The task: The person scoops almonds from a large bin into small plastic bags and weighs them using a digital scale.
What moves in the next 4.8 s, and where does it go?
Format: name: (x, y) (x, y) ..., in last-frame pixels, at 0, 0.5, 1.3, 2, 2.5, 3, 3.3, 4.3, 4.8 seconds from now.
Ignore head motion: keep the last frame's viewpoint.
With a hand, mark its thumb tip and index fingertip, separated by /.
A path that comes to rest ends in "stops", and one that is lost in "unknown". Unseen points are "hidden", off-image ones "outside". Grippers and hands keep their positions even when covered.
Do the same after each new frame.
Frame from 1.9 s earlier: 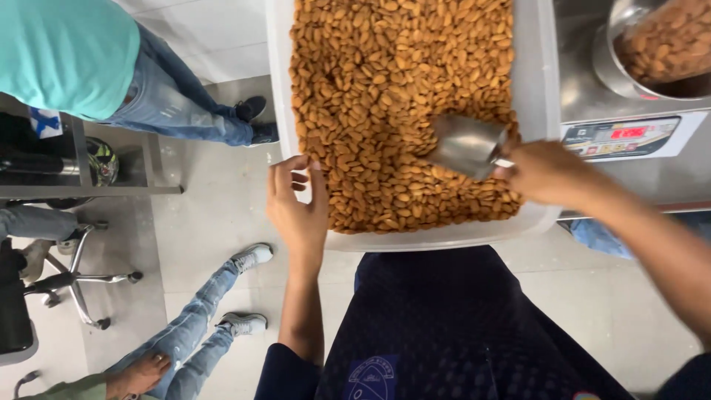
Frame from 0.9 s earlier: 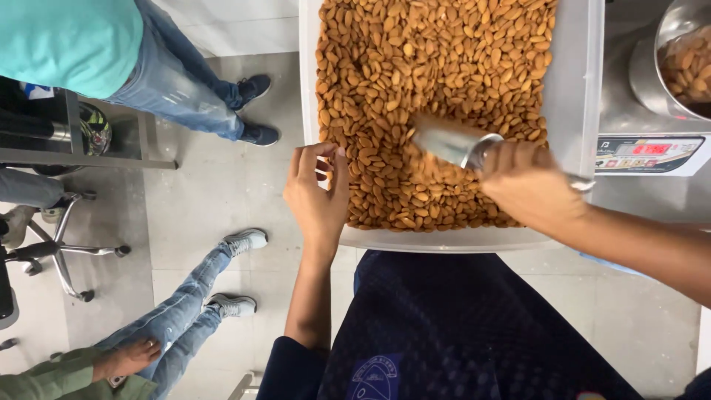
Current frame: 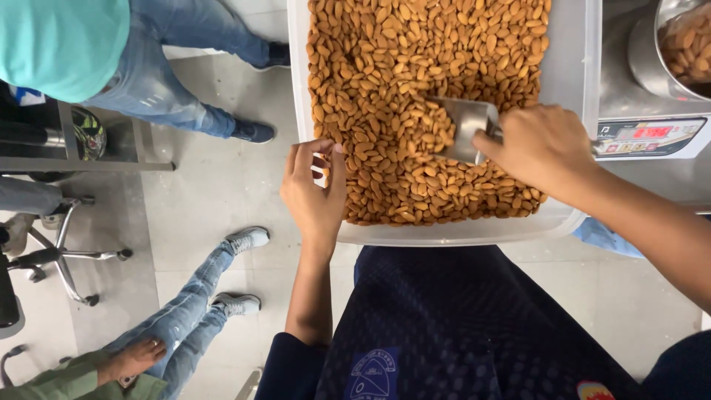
metal scoop: (464, 130) (478, 123) (627, 94) outside outside (613, 134) (536, 156) (476, 150) (507, 145)
left hand: (337, 147)/(330, 146) (337, 145)/(330, 145) (354, 131)/(346, 130) (595, 93)/(600, 86) (545, 100)/(545, 96) (417, 124)/(409, 119) (372, 146)/(363, 141) (344, 146)/(337, 141) (378, 139)/(372, 133)
right hand: (478, 141)/(525, 152) (504, 138)/(531, 152) (671, 130)/(677, 174) outside outside (680, 157)/outside (548, 175)/(591, 175) (516, 168)/(528, 182) (560, 166)/(563, 177)

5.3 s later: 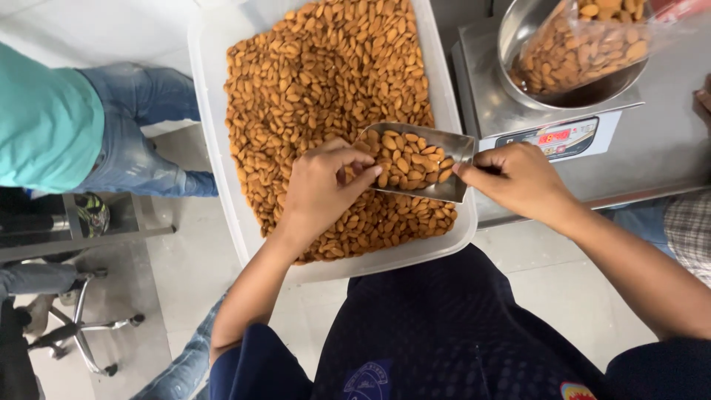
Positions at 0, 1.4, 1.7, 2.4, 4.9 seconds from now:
metal scoop: (420, 162) (428, 144) (456, 123) (680, 34) outside
clear plastic bag of almonds: (587, 44) (587, 44) (587, 44) (554, 64) (543, 67)
right hand: (457, 174)/(471, 176) (475, 157)/(488, 164) (511, 137)/(521, 156) outside outside

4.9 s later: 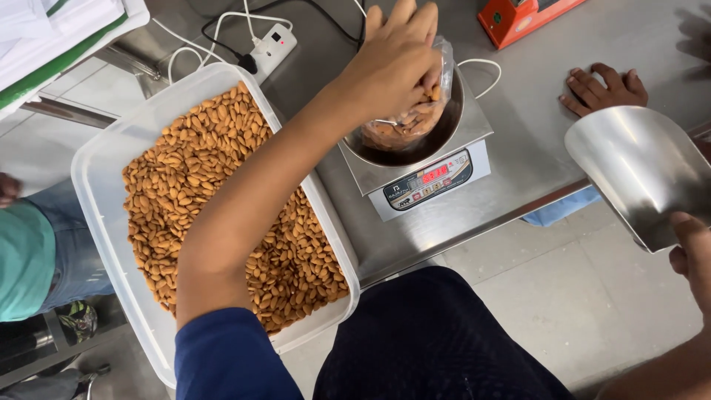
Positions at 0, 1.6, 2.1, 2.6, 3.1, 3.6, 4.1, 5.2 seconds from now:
metal scoop: (644, 176) (632, 152) (523, 171) (362, 199) (241, 176) (278, 245) (276, 252) (309, 216)
clear plastic bag of almonds: (409, 109) (421, 83) stops
right hand: (672, 215)/(660, 233) (668, 192)/(658, 202) unknown

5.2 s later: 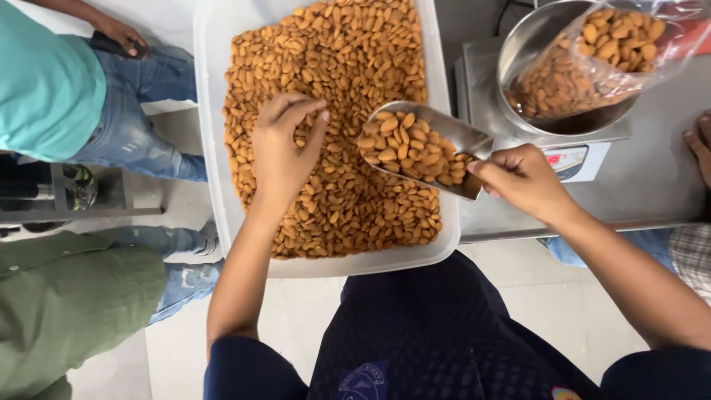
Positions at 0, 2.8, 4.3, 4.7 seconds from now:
metal scoop: (428, 150) outside hidden hidden
right hand: (474, 167)/(491, 194) (692, 139)/(702, 120) stops

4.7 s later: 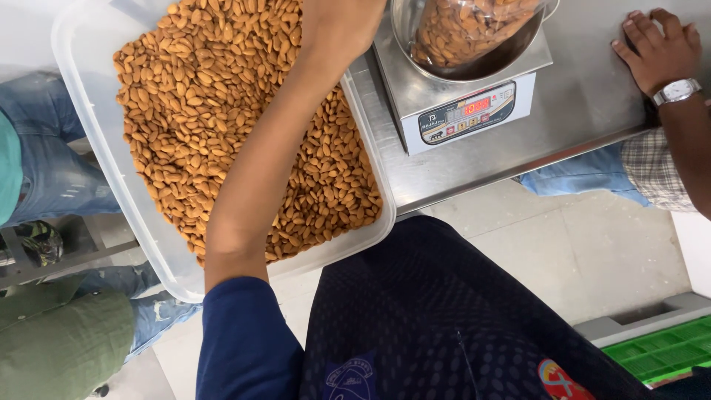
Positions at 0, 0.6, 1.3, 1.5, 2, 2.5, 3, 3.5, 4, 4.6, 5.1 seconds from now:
metal scoop: hidden hidden (379, 217) (309, 176) (260, 211) stops
clear plastic bag of almonds: hidden (487, 12) (487, 12) (487, 12) (487, 12) (463, 2) outside (470, 4) (464, 7) (457, 2) outside
right hand: (621, 47)/(634, 25) (629, 51)/(640, 32) (410, 240)/(427, 237) (352, 208)/(356, 198) (409, 140)/(409, 137) outside outside outside outside outside outside

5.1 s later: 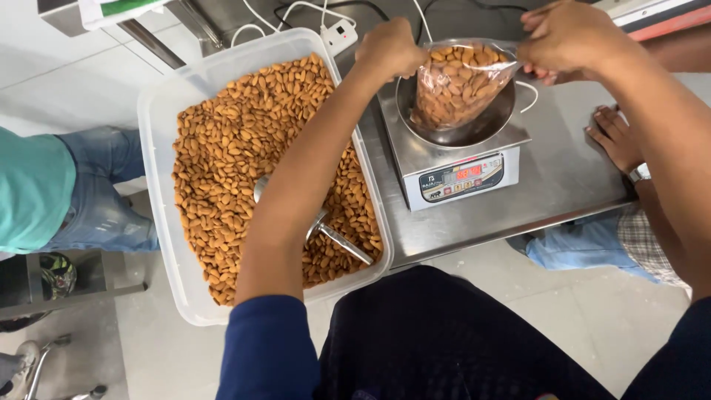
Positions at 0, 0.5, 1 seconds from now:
clear plastic bag of almonds: (461, 83) (522, 43) (647, 70)
left hand: (418, 52)/(405, 53) (456, 7)/(443, 22) unknown
right hand: (522, 55)/(528, 59) (652, 114)/(622, 108) (660, 118)/(613, 103)

